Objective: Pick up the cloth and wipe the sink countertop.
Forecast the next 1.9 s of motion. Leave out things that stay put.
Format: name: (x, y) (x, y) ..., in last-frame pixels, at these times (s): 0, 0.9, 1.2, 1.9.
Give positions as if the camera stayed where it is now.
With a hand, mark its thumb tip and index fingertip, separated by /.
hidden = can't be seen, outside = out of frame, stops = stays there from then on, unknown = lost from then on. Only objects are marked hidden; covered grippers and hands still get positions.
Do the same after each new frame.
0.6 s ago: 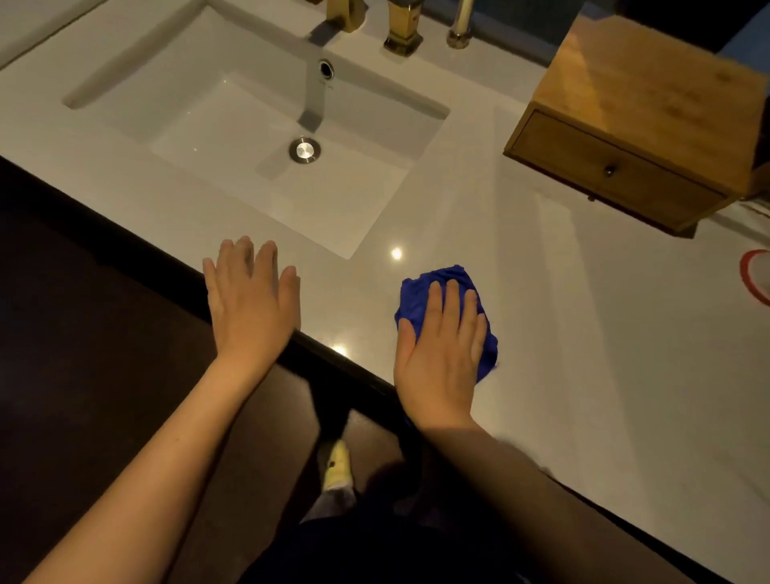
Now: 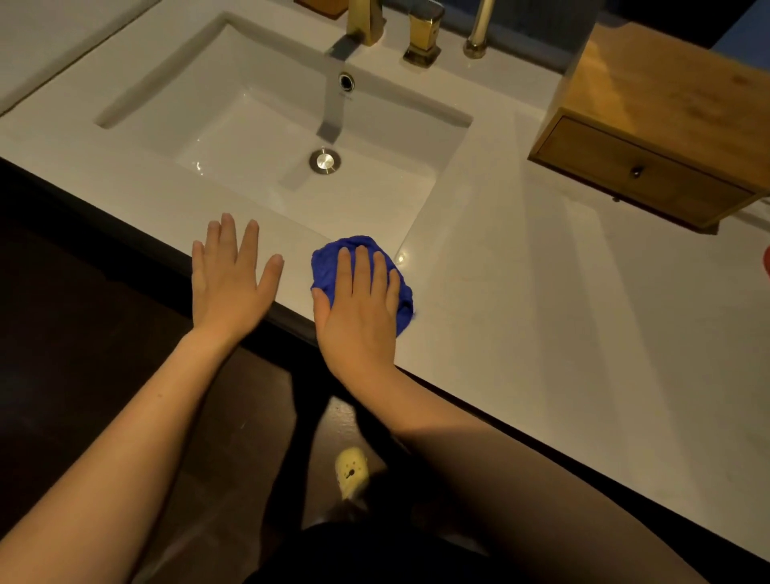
blue cloth: (361, 284) (464, 322) (455, 335) (334, 271)
right hand: (322, 289)/(350, 260) (449, 356)/(440, 302) (395, 360)/(424, 318) (276, 302)/(301, 239)

